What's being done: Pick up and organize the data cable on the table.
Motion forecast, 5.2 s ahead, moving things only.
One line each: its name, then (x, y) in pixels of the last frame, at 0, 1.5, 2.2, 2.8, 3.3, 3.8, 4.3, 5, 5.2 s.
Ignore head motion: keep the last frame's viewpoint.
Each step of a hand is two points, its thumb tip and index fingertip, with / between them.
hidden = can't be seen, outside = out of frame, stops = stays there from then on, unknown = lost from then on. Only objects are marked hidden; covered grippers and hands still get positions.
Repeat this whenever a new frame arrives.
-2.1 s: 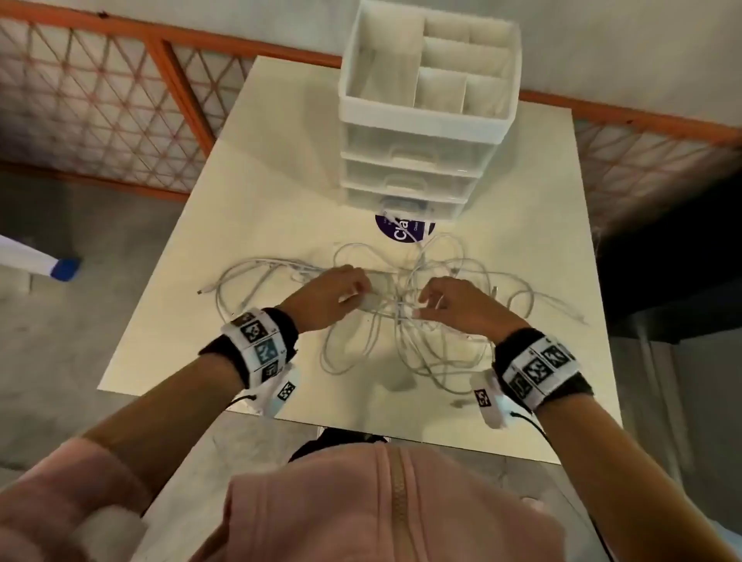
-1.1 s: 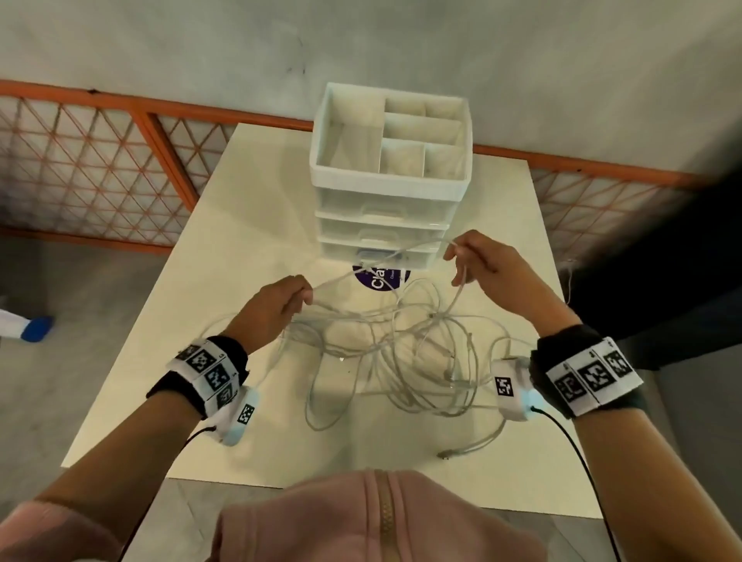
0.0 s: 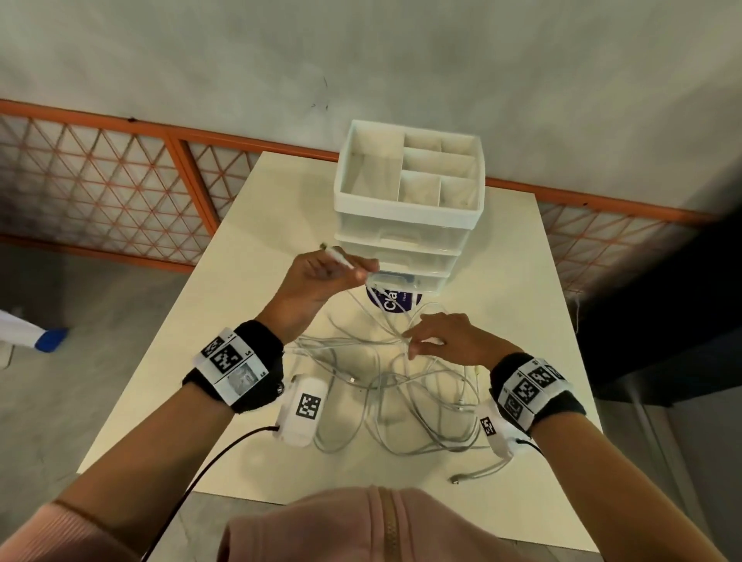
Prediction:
bunch of white data cables: (392, 377) (398, 381) (399, 383) (415, 371) (421, 377) (412, 375) (384, 375) (387, 374) (391, 376)
left hand: (364, 272)/(367, 274) (386, 263)/(379, 290) (346, 275)/(334, 296) (388, 298)/(385, 292) (426, 289)/(436, 304) (422, 276)/(430, 297) (354, 222)/(338, 251) (294, 250)/(291, 262) (326, 263)/(300, 241)
right hand: (408, 348)/(409, 360) (424, 308)/(441, 311) (473, 333)/(481, 316) (468, 313)/(456, 302) (422, 283)/(433, 263) (417, 267)/(416, 263) (420, 327)/(419, 339) (451, 293)/(458, 308) (450, 266)/(446, 288)

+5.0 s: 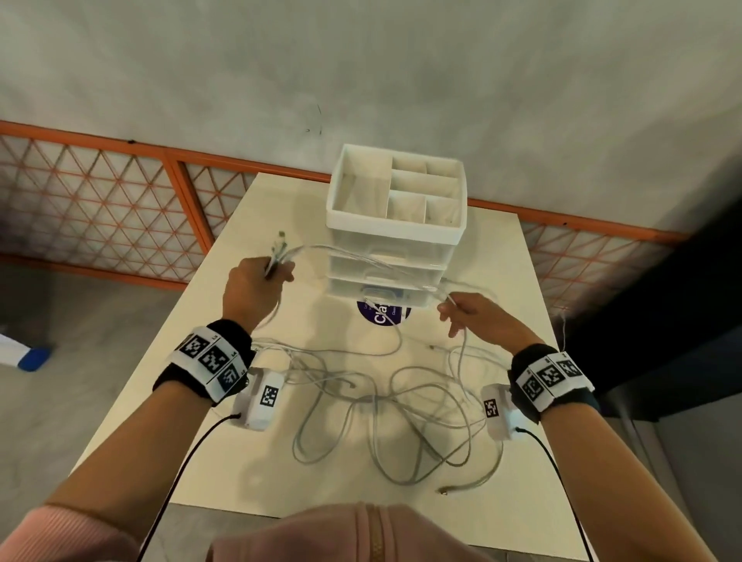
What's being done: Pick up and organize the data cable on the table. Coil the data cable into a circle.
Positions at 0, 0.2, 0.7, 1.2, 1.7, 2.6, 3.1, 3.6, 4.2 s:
left hand: (288, 262)/(285, 274) (318, 275)/(293, 255) (367, 256)/(360, 287) (310, 244)/(301, 272) (338, 256)/(320, 278) (347, 276)/(340, 282) (367, 265)/(371, 287) (313, 209)/(310, 239) (341, 261)/(340, 278)
right hand: (437, 304)/(444, 318) (436, 278)/(432, 299) (421, 313)/(422, 321) (459, 304)/(464, 319) (397, 311)/(404, 310) (384, 316)/(384, 324) (371, 299)/(371, 314) (405, 325)/(407, 344) (389, 308)/(395, 330)

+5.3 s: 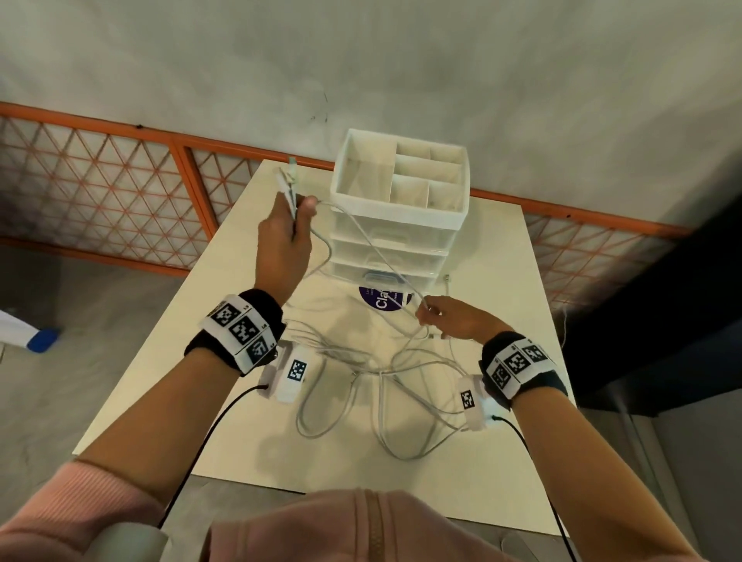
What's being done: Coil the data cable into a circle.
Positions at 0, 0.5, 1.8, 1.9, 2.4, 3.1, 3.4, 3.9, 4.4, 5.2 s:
bunch of white data cables: (377, 359) (384, 357) (346, 353) (353, 348) (365, 349) (389, 348) (393, 339) (392, 330) (388, 328) (384, 330)
left hand: (306, 198)/(306, 205) (336, 238)/(326, 243) (309, 258)/(296, 276) (316, 245)/(312, 271) (345, 220)/(348, 250) (375, 273)/(369, 266) (349, 237)/(343, 251) (385, 256)/(391, 240) (326, 204)/(309, 228) (328, 240)/(313, 241)
right hand: (418, 312)/(422, 324) (481, 224)/(478, 238) (324, 328)/(318, 331) (333, 289)/(329, 288) (331, 269)/(349, 257) (404, 291)/(406, 313) (420, 258)/(425, 288) (409, 263)/(410, 289) (446, 304)/(456, 327) (468, 282)/(468, 261)

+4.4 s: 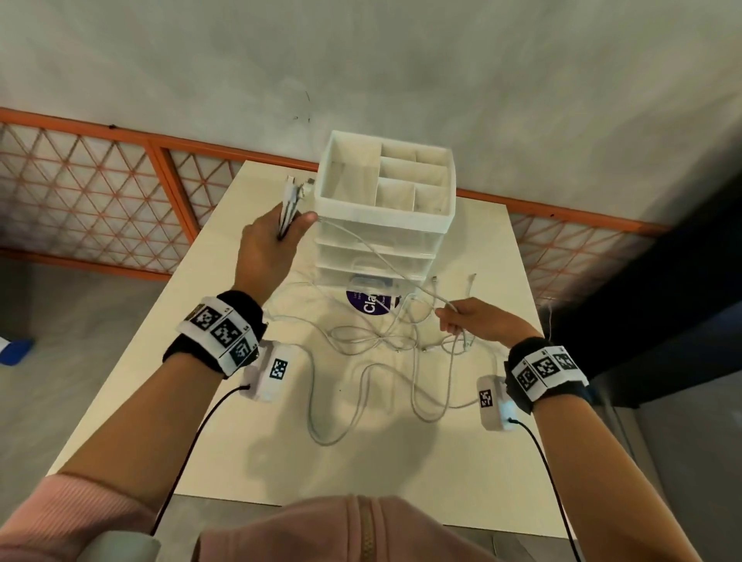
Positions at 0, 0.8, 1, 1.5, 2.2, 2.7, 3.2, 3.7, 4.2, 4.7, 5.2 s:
bunch of white data cables: (377, 336) (372, 338) (358, 336) (322, 322) (343, 326) (367, 334) (390, 331) stops
left hand: (310, 211)/(293, 236) (313, 247)/(297, 247) (306, 251)/(294, 253) (244, 263)/(227, 282) (312, 241)/(308, 262) (283, 216)/(295, 241) (391, 285)/(388, 297) (382, 276)/(376, 280) (346, 262)/(333, 237) (356, 245)/(352, 273) (319, 242)/(301, 233)
right hand: (435, 309)/(445, 332) (456, 285)/(456, 264) (451, 306)/(449, 283) (285, 367)/(274, 349) (334, 260)/(336, 272) (365, 285)/(380, 319) (405, 260)/(401, 271) (414, 262)/(416, 286) (436, 286)/(457, 309) (417, 268)/(426, 295) (453, 301)/(457, 324)

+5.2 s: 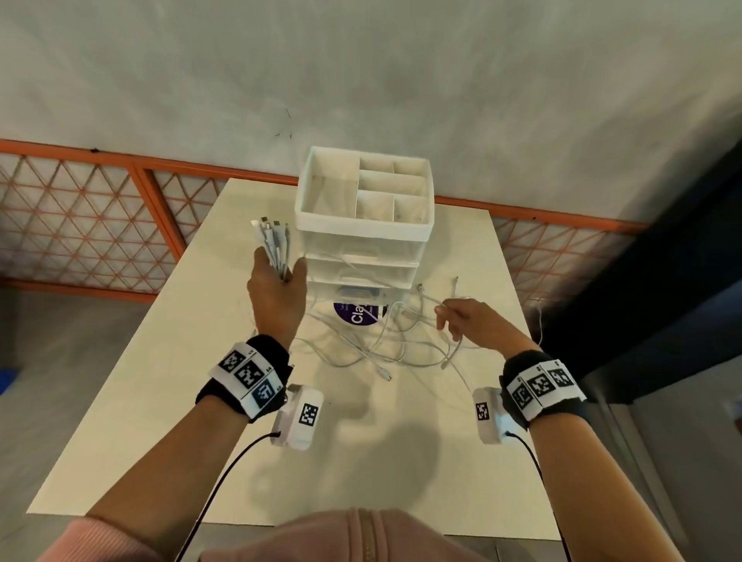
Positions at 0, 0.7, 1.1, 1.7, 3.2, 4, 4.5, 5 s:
bunch of white data cables: (377, 336) (370, 337) (365, 341) (359, 338) (373, 338) (369, 331) (361, 327) (358, 323)
left hand: (298, 257)/(281, 248) (356, 274)/(341, 288) (371, 273)/(353, 285) (365, 277)/(341, 290) (368, 263)/(386, 276) (370, 270)/(393, 288) (364, 260)/(382, 286) (362, 260)/(377, 272)
right hand: (436, 307)/(441, 330) (432, 302)/(432, 311) (415, 332)/(412, 327) (398, 367)/(398, 366) (374, 262)/(362, 235) (375, 252)/(362, 236) (366, 248)/(354, 235) (362, 247)/(357, 240)

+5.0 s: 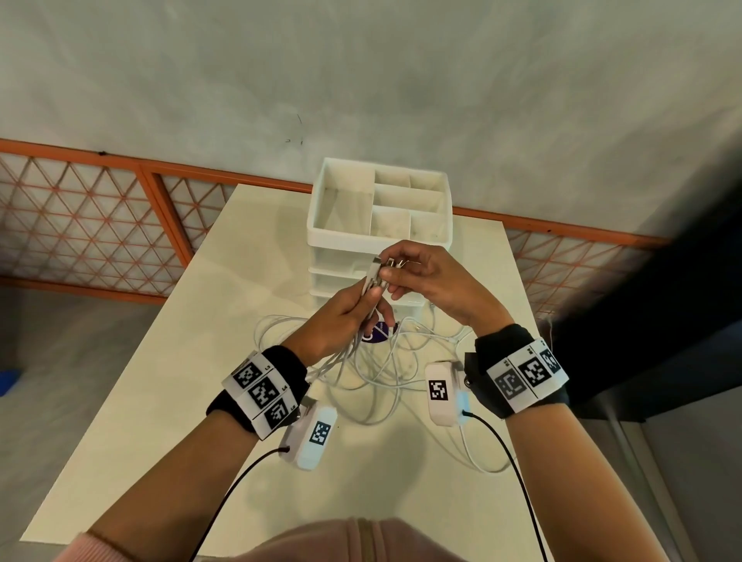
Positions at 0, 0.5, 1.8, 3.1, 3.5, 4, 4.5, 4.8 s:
bunch of white data cables: (374, 353) (376, 355) (383, 358) (365, 352) (382, 335) (393, 307) (384, 285) (389, 307)
left hand: (380, 285)/(396, 299) (382, 286)/(397, 309) (399, 294)/(401, 277) (328, 230)/(342, 262) (373, 329)/(361, 298) (343, 266)/(319, 285) (302, 255)/(286, 281) (325, 318)/(310, 318)
right hand: (380, 272)/(375, 265) (385, 269)/(380, 262) (385, 271)/(387, 264) (349, 352)/(366, 358) (376, 319)/(384, 304) (387, 293)/(397, 303) (396, 276)/(403, 287) (415, 250)/(399, 290)

